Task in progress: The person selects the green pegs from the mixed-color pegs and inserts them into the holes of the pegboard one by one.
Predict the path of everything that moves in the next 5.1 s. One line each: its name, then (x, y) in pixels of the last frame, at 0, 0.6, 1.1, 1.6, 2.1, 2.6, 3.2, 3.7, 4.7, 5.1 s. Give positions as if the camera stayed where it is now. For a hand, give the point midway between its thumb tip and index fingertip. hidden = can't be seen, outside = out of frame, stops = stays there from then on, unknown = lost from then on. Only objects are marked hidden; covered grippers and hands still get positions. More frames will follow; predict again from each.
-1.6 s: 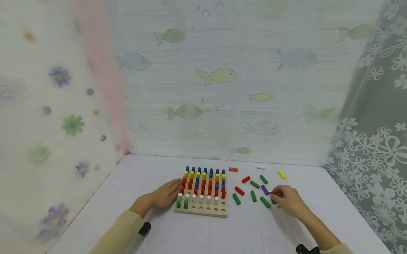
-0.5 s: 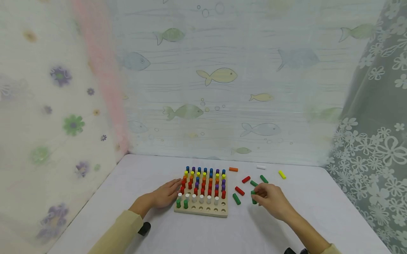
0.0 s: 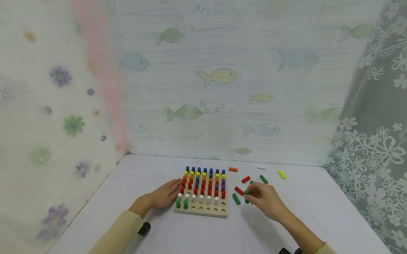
green peg: (246, 193) (240, 194) (233, 196) (226, 199) (220, 202) (212, 204) (204, 205) (198, 206) (194, 206) (194, 207)
right hand: (243, 195) (237, 196) (230, 196) (223, 199) (216, 202) (209, 204) (201, 205) (195, 205) (190, 208) (190, 208)

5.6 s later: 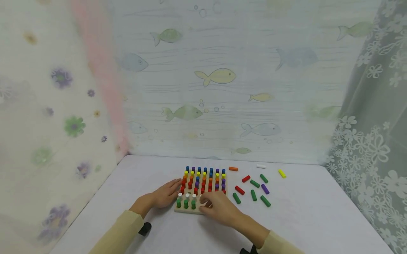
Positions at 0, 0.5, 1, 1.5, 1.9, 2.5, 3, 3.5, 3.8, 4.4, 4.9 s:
right hand: (197, 206) (217, 202) (236, 194) (253, 184) (261, 178) (263, 177) (263, 179) (264, 177) (265, 176) (263, 177) (260, 181)

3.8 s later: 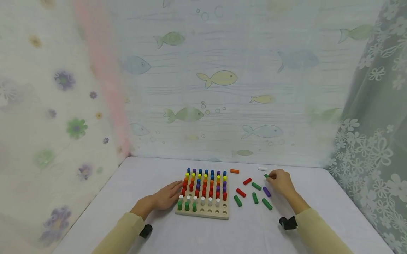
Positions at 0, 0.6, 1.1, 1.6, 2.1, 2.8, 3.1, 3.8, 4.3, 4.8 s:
green peg: (267, 176) (266, 178) (263, 182) (259, 184) (254, 187) (246, 190) (240, 191) (223, 198) (216, 201) (209, 202)
right hand: (266, 178) (264, 180) (261, 183) (256, 185) (251, 187) (242, 191) (236, 193) (220, 199) (212, 202) (206, 203)

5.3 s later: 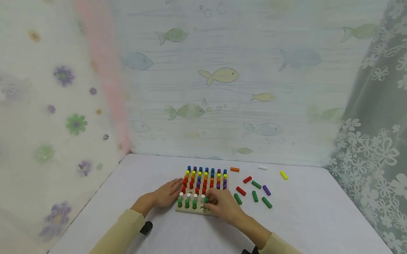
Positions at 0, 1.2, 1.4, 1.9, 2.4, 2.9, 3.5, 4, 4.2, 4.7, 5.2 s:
right hand: (202, 202) (198, 205) (198, 205) (199, 205) (198, 207) (202, 204) (221, 195) (235, 187) (241, 185) (253, 180) (256, 180)

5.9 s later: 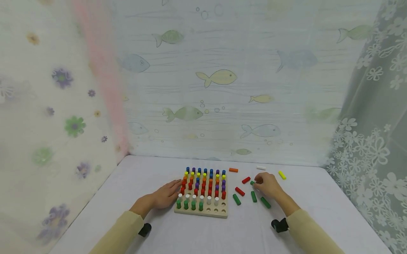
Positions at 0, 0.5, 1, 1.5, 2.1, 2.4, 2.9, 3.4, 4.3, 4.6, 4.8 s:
green peg: (254, 184) (254, 183) (254, 180) (256, 178) (254, 178) (250, 180) (243, 183) (237, 187) (222, 198) (219, 201) (216, 202)
right hand: (252, 183) (252, 183) (251, 182) (253, 180) (251, 179) (248, 181) (240, 185) (234, 189) (219, 199) (215, 202) (212, 203)

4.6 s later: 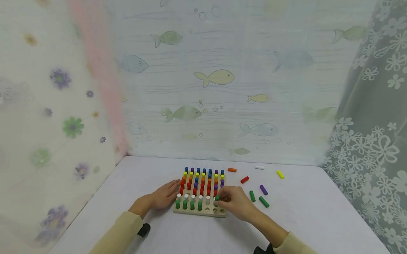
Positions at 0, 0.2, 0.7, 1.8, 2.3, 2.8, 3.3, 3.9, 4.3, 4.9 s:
green peg: (218, 200) (214, 201) (212, 206) (214, 219) stops
right hand: (213, 201) (211, 202) (209, 208) (212, 221) (211, 222) (213, 223) (226, 226) (251, 216) (267, 207) (271, 205)

